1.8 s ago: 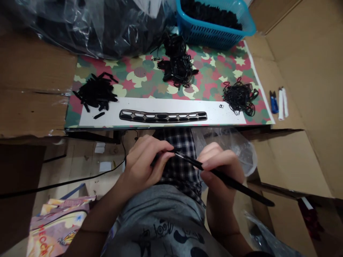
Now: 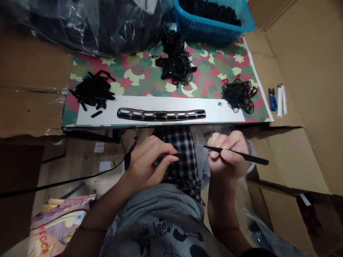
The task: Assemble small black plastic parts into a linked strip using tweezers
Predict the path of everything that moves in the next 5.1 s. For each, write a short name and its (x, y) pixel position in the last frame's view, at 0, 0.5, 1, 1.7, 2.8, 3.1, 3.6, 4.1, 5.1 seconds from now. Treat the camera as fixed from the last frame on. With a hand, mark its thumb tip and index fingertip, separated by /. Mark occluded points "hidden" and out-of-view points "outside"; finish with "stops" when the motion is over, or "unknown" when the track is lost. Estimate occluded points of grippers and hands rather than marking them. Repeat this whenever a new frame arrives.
black tweezers: (236, 154) (222, 146) (231, 149) (210, 158) (202, 147) (200, 149) (202, 145) (207, 141) (208, 130)
black slotted plastic strip: (161, 115) (161, 115) (161, 115) (161, 115) (161, 115) (161, 115) (157, 115) (154, 114) (155, 118)
small black plastic piece: (176, 155) (177, 142) (176, 140) (184, 148) (150, 131) hidden hidden hidden hidden
left hand: (176, 155)/(176, 154) (172, 142)/(176, 142) (175, 140)/(176, 140) (179, 147)/(180, 151) (147, 131)/(149, 134) (74, 99)/(66, 92) (117, 118)/(118, 115) (109, 125)/(112, 118) (112, 129)/(115, 126)
right hand: (218, 149)/(225, 151) (214, 135)/(215, 136) (220, 137)/(223, 138) (191, 150)/(200, 143) (189, 139)/(193, 133) (189, 140)/(190, 135) (190, 137)/(191, 131) (196, 131)/(199, 126) (199, 118)/(196, 116)

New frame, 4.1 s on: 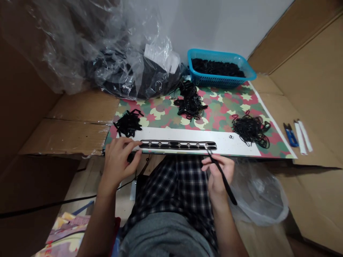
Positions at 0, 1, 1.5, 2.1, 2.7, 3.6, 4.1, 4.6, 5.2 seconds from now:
black tweezers: (221, 173) (223, 162) (223, 163) (233, 169) (237, 147) (209, 184) (210, 180) (196, 159) (215, 180)
black slotted plastic strip: (175, 145) (174, 147) (176, 149) (177, 153) (177, 146) (179, 146) stops
left hand: (139, 149)/(141, 144) (140, 152)/(142, 150) (139, 153)/(141, 151) (138, 155)/(141, 153) (145, 144)/(143, 146) (168, 157)/(169, 161) (171, 158)/(171, 162) (174, 157)/(173, 163) (174, 157)/(175, 163)
right hand: (210, 162)/(213, 157) (213, 149)/(210, 147) (215, 153)/(212, 153) (221, 155)/(219, 156) (222, 138)/(221, 137) (189, 172)/(190, 173) (190, 172)/(192, 172) (198, 154)/(202, 156) (199, 172)/(203, 172)

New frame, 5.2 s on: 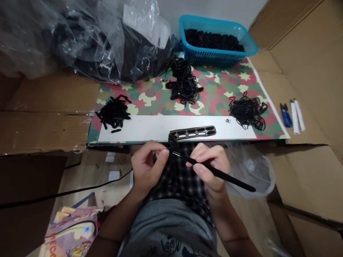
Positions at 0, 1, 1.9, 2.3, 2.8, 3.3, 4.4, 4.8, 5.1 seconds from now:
black tweezers: (212, 171) (200, 153) (201, 156) (246, 158) (240, 161) (222, 164) (184, 176) (184, 176) (187, 174)
black slotted plastic strip: (173, 136) (177, 137) (180, 138) (171, 138) (173, 135) (171, 137) (166, 141) stops
left hand: (167, 148)/(167, 154) (170, 151)/(170, 155) (174, 152)/(174, 156) (155, 150)/(155, 153) (143, 150)/(142, 152) (138, 148)/(141, 155) (151, 160)/(156, 169) (153, 162)/(157, 170) (155, 163)/(156, 172)
right hand: (195, 163)/(199, 163) (194, 153)/(198, 152) (195, 157)/(200, 157) (226, 143)/(233, 145) (230, 147)/(236, 148) (209, 151)/(215, 152) (167, 170)/(167, 172) (168, 171)/(168, 173) (169, 170)/(169, 170)

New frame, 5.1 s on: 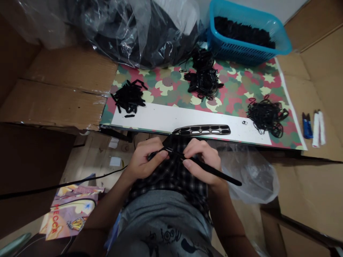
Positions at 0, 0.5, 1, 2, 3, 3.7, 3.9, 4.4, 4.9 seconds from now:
black tweezers: (204, 166) (197, 157) (245, 158) (280, 171) (274, 163) (214, 167) (195, 163) (209, 160) (208, 171)
left hand: (169, 151)/(168, 161) (174, 151)/(171, 164) (174, 148)/(173, 160) (157, 140)/(157, 141) (155, 140)/(155, 140) (157, 147)/(159, 147) (158, 148)/(160, 146) (163, 144)/(161, 148) (169, 148)/(169, 152)
right hand: (183, 160)/(185, 160) (200, 154)/(205, 152) (226, 147)/(235, 150) (270, 155)/(269, 155) (259, 152)/(258, 150) (193, 161)/(194, 152) (177, 160)/(181, 149) (188, 152)/(191, 148) (187, 160)/(190, 161)

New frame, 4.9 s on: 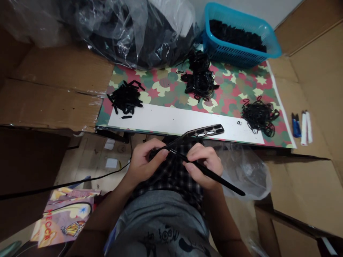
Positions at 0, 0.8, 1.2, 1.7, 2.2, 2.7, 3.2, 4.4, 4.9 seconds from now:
black tweezers: (206, 171) (208, 162) (216, 153) (250, 161) (253, 165) (244, 174) (209, 172) (252, 161) (263, 168)
black slotted plastic strip: (183, 138) (185, 139) (186, 140) (190, 135) (190, 135) (190, 136) (188, 138) (189, 138) (188, 136)
right hand: (185, 160)/(188, 162) (187, 159)/(191, 155) (207, 153)/(214, 154) (239, 146)/(244, 148) (243, 150)/(247, 151) (224, 159)/(232, 161) (190, 161)/(192, 163) (232, 154)/(238, 154) (246, 152)/(249, 153)

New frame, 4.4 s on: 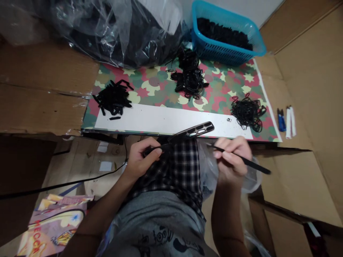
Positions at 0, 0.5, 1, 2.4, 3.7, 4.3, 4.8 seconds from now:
black tweezers: (238, 158) (251, 164) (254, 156) (210, 166) (196, 165) (221, 155) (203, 167)
left hand: (161, 148)/(160, 155) (160, 149)/(160, 148) (166, 152)/(166, 150) (164, 145)/(162, 152) (163, 150)/(165, 154) (167, 147)/(165, 156) (169, 147)/(169, 154)
right hand: (220, 152)/(225, 151) (235, 149)/(238, 150) (249, 144)/(246, 148) (196, 160)/(198, 159) (178, 158)/(179, 159) (210, 152)/(214, 155) (184, 159)/(188, 160)

